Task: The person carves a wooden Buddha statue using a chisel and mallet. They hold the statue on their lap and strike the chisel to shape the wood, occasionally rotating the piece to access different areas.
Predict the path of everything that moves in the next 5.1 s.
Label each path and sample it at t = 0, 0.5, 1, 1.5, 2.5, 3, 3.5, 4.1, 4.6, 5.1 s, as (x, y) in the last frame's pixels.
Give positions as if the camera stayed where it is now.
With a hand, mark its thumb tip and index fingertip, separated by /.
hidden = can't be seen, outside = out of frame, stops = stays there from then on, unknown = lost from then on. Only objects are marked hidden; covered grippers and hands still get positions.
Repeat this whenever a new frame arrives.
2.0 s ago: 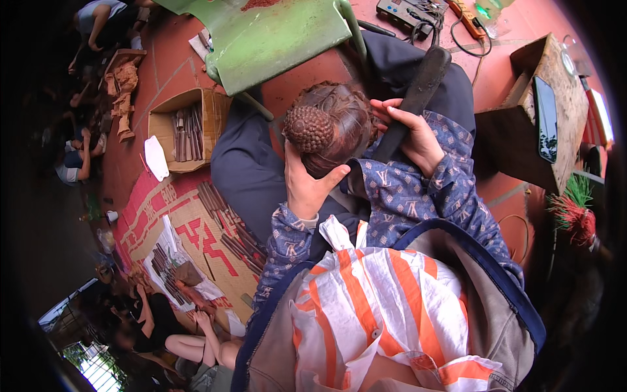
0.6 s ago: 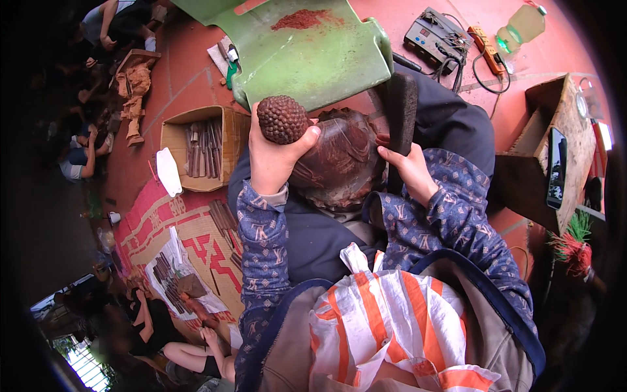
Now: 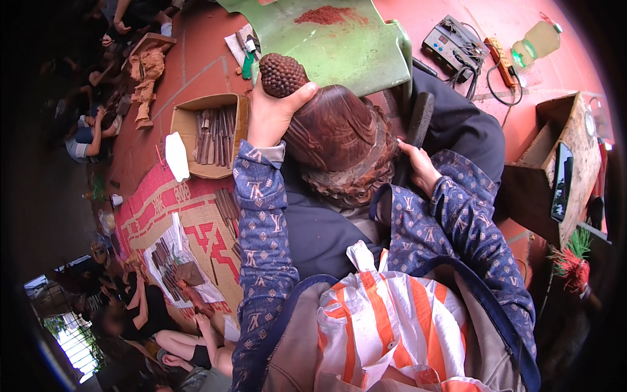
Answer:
wooden Buddha statue: (331, 135) (333, 134) (329, 133) (336, 141) (343, 148) stops
dark wooden mallet: (416, 132) (416, 137) (422, 141) (415, 138) (436, 148) (473, 159) (478, 155) (473, 159) (464, 151) (466, 150)
green plastic chair: (328, 41) (328, 41) (328, 41) (328, 41) (328, 41) (331, 44) (328, 46) (336, 52) (329, 52) (324, 50)
left hand: (313, 87)/(293, 72) (312, 79)/(298, 77) (296, 61)/(288, 53) (299, 54)/(305, 59) (314, 59)/(329, 68) (277, 104)/(271, 94) (277, 105)/(270, 110) (288, 117)/(278, 122) (288, 118)/(280, 123) (233, 182)/(228, 178)
right hand: (398, 142)/(394, 140) (398, 155)/(395, 153) (403, 159)/(400, 156) (402, 147)/(396, 151) (417, 161)/(413, 153) (468, 149)/(466, 148) (466, 148)/(465, 147) (463, 152)/(462, 151) (453, 146)/(451, 145) (458, 142)/(456, 141)

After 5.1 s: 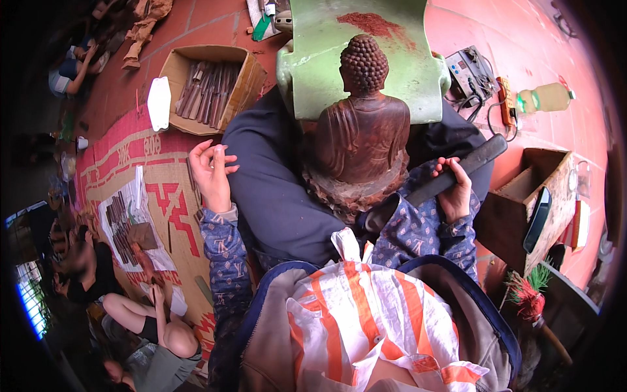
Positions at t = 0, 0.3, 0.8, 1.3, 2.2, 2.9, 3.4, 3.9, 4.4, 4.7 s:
dark wooden mallet: (458, 170) (486, 170) (488, 103) (494, 117) (489, 110) (500, 162) (486, 161) (483, 146) (484, 143) (478, 139)
wooden-handled chisel: hidden hidden hidden hidden hidden (444, 168) (436, 106) (429, 90) (423, 90) (418, 90)
left hand: (216, 147)/(210, 142) (190, 245)/(188, 248) (224, 261)/(225, 263) (223, 243)/(224, 243) (233, 175)/(235, 173) (446, 201)/(449, 136) (480, 115)/(473, 103) (471, 87)/(459, 80) (463, 85)/(452, 76) (456, 83)/(444, 78)
right hand: (454, 161)/(451, 159) (492, 153)/(485, 156) (479, 104)/(482, 115) (489, 103)/(489, 110) (482, 109)/(479, 115) (488, 167)/(489, 151) (471, 170)/(473, 161) (469, 152)/(469, 148) (470, 147)/(469, 138) (467, 152)/(466, 137)

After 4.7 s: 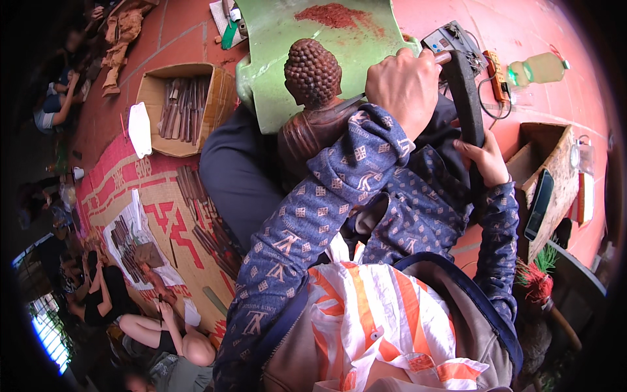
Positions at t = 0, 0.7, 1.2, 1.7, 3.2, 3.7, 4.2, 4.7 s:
dark wooden mallet: (470, 125) (474, 137) (475, 147) (479, 130) (485, 121) (477, 129) (483, 134) (481, 144)
wooden-handled chisel: (396, 80) (399, 92) (409, 93) (402, 84) (408, 82) (402, 84) stops
left hand: (438, 68)/(425, 64) (445, 82)/(439, 70) (461, 89)/(453, 76) (448, 74)/(439, 61) (455, 73)/(446, 57) (447, 75)/(439, 60) (451, 79)/(444, 65) (450, 84)/(444, 67)
right hand: (459, 140)/(457, 124) (458, 152)/(458, 135) (458, 160)/(458, 147) (462, 142)/(464, 125) (467, 132)/(467, 117) (460, 144)/(461, 125) (463, 144)/(466, 126) (462, 151)/(463, 133)

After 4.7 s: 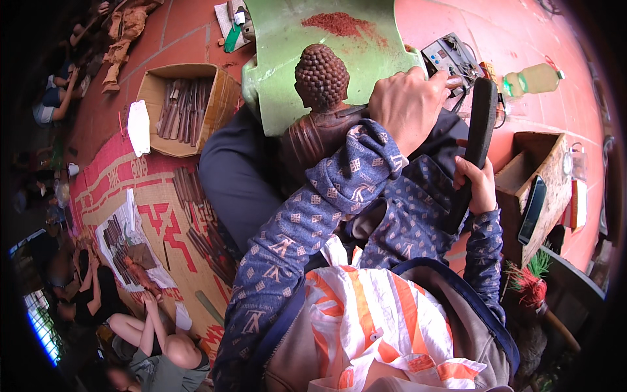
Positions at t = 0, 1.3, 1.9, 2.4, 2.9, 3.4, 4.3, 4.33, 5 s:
dark wooden mallet: (476, 152) (478, 175) (480, 169) (484, 167) (489, 179) (483, 181) (488, 187) (493, 187) (499, 190)
wooden-handled chisel: (404, 97) (430, 145) (412, 102) (412, 106) (415, 114) (424, 153) (410, 134) (410, 134) (414, 192)
left hand: (447, 93)/(442, 77) (484, 164)/(492, 140) (460, 104)/(452, 88) (462, 112)/(457, 94) (465, 128)/(462, 105) (475, 182)/(476, 158) (460, 158)/(460, 133) (460, 159)/(460, 134) (456, 244)/(472, 212)
right hand: (458, 159)/(459, 141) (453, 185)/(459, 167) (458, 175)/(464, 159) (462, 173)/(468, 154) (460, 187)/(472, 166) (456, 191)/(463, 179) (458, 190)/(472, 176) (457, 191)/(471, 177) (460, 192)/(478, 177)

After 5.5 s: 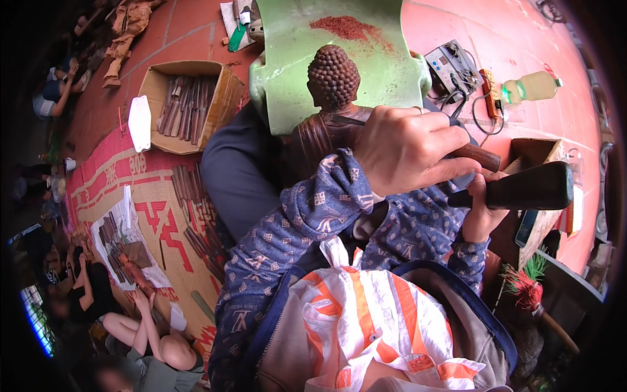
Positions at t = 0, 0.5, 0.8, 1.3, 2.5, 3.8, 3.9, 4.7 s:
dark wooden mallet: (516, 191) (510, 196) (501, 197) (511, 197) (518, 225) (523, 223) (523, 222) (513, 219)
wooden-handled chisel: (416, 138) (419, 149) (414, 156) (417, 152) (411, 165) (413, 160) stops
left hand: (467, 168)/(457, 143) (459, 181)/(451, 152) (454, 195)/(450, 160) (462, 191)/(454, 158) (445, 212)/(440, 171) (457, 209)/(432, 165) (457, 212)/(432, 167) (452, 219)/(429, 170)
right hand: (475, 176)/(483, 178) (468, 178)/(478, 170) (466, 179)/(480, 175) (469, 180)/(480, 184) (482, 173)/(493, 181) (483, 180)/(496, 185) (484, 180)/(497, 185) (491, 176)/(502, 181)

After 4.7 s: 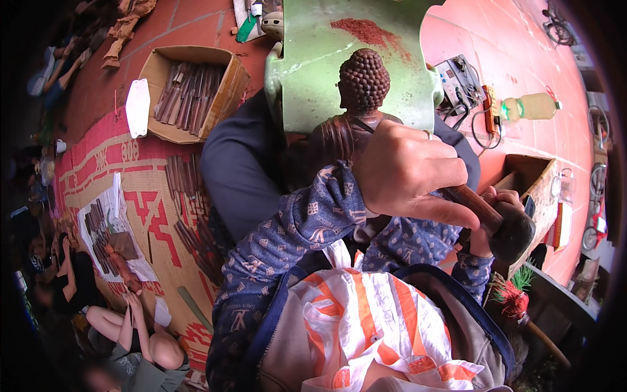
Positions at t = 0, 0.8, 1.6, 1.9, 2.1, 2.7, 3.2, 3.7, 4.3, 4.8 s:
dark wooden mallet: (509, 230) (515, 264) (513, 259) (525, 257) (531, 262) (502, 262) (515, 275) (466, 285) (436, 288) (428, 281)
wooden-handled chisel: (429, 171) (418, 183) (417, 188) (424, 186) (425, 185) (414, 192) (405, 208) (392, 213) (369, 212) (367, 209)
left hand: (462, 228)/(445, 181) (445, 239)/(430, 195) (463, 217)/(432, 198) (461, 192)/(429, 184) (461, 190)/(432, 182) (443, 196)/(420, 190) (445, 245)/(417, 225) (415, 300)/(397, 260) (399, 269)/(368, 242) (394, 265)/(367, 243)
right hand: (491, 189)/(501, 194) (494, 198)/(506, 207) (491, 198)/(504, 206) (501, 193)/(513, 201) (509, 192)/(522, 203) (507, 195)/(519, 207) (503, 199)/(517, 209) (472, 224)/(489, 222) (447, 246)/(458, 252) (444, 238)/(454, 249)

